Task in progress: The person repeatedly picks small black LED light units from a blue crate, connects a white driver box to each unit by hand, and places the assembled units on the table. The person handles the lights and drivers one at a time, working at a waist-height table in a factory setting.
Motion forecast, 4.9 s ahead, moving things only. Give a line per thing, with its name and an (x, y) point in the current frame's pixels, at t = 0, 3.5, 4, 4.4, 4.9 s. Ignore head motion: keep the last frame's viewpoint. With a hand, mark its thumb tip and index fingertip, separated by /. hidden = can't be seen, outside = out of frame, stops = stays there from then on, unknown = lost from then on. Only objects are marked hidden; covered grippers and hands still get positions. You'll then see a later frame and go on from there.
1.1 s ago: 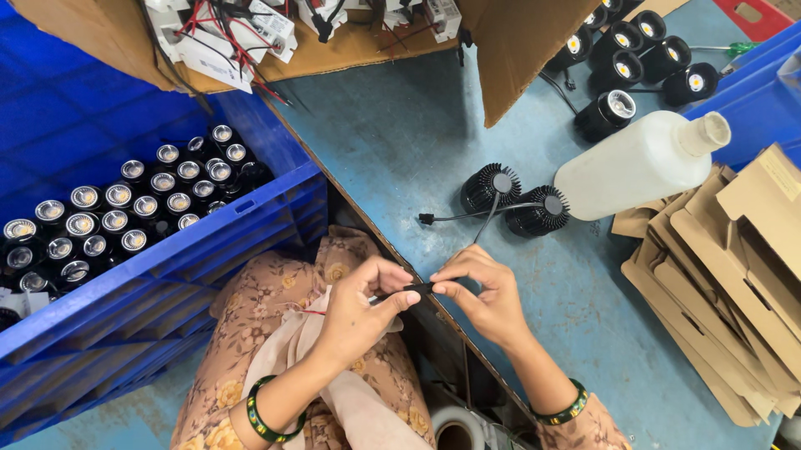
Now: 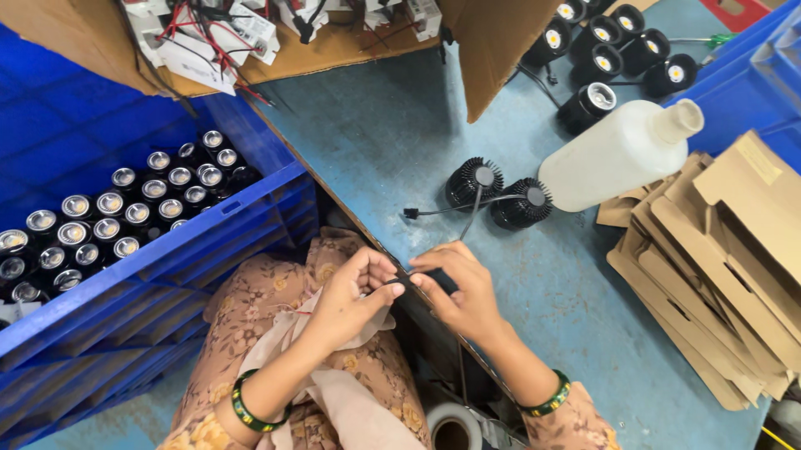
black finned LED light with cable: hidden hidden (176, 243) (147, 214) (68, 197)
left hand: (401, 289)/(393, 274) (174, 262)/(179, 262) (174, 234)/(187, 230) (150, 205)/(138, 210) outside/(8, 159)

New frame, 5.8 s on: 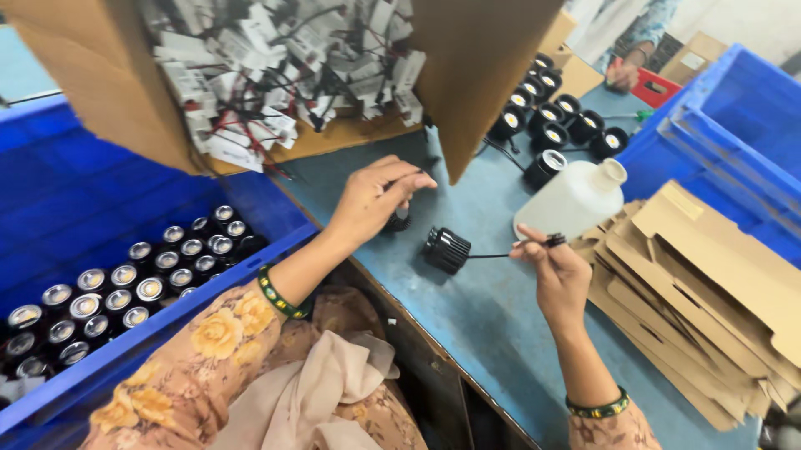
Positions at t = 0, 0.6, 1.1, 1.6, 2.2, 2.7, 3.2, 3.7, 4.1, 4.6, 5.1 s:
black finned LED light with cable: (447, 250) (480, 273) (480, 276) (484, 280) (484, 283) (478, 284) (477, 285) (491, 287) (533, 327) (510, 315) (512, 308)
black finned LED light with cable: (397, 217) (403, 214) (435, 210) stops
white driver box with wires: hidden hidden hidden hidden hidden hidden (380, 186) (306, 331) (305, 377) (314, 381) (316, 384)
left hand: (419, 177)/(429, 182) (452, 141)/(448, 161) (434, 171)/(442, 165) (231, 135)/(232, 126) (275, 93)/(256, 77) (374, 75)/(363, 64) (369, 115)/(367, 117) (357, 241)/(368, 243) (341, 326)/(352, 322) (341, 334)/(352, 330) (334, 336)/(344, 333)
right hand: (529, 244)/(523, 235) (582, 254)/(565, 244) (598, 281)/(589, 269) (615, 283)/(600, 286) (616, 285)/(602, 279) (611, 287)/(599, 278) (611, 289)/(600, 279) (617, 270)/(596, 257) (578, 245)/(556, 243) (589, 277)/(570, 269) (600, 235)/(578, 225)

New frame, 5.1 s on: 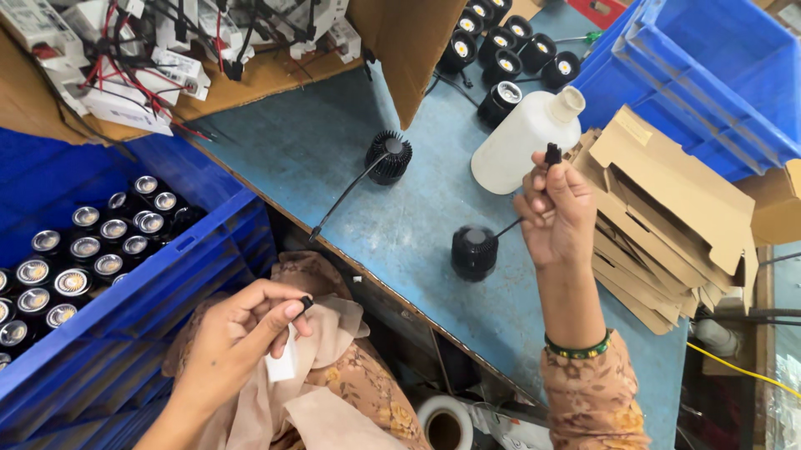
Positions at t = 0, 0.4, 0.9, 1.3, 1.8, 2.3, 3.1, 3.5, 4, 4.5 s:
black finned LED light with cable: (474, 251) (477, 233) (482, 232) (475, 244) (480, 241) stops
white driver box with wires: (282, 359) (262, 357) (246, 359) (260, 350) hidden hidden hidden hidden hidden hidden
left hand: (294, 307)/(305, 302) (283, 304)/(296, 300) (265, 305)/(279, 300) (282, 292)/(297, 286) (361, 290)/(367, 287) (376, 292)/(376, 290) (384, 296)/(376, 277) stops
right hand: (558, 169)/(536, 160) (568, 165)/(552, 155) (528, 168)/(514, 161) (499, 229)/(485, 216) (408, 291)/(405, 271) (410, 291)/(405, 280) (412, 290)/(416, 289) (412, 293)/(418, 291) (404, 297)/(412, 287) (408, 291)/(412, 288)

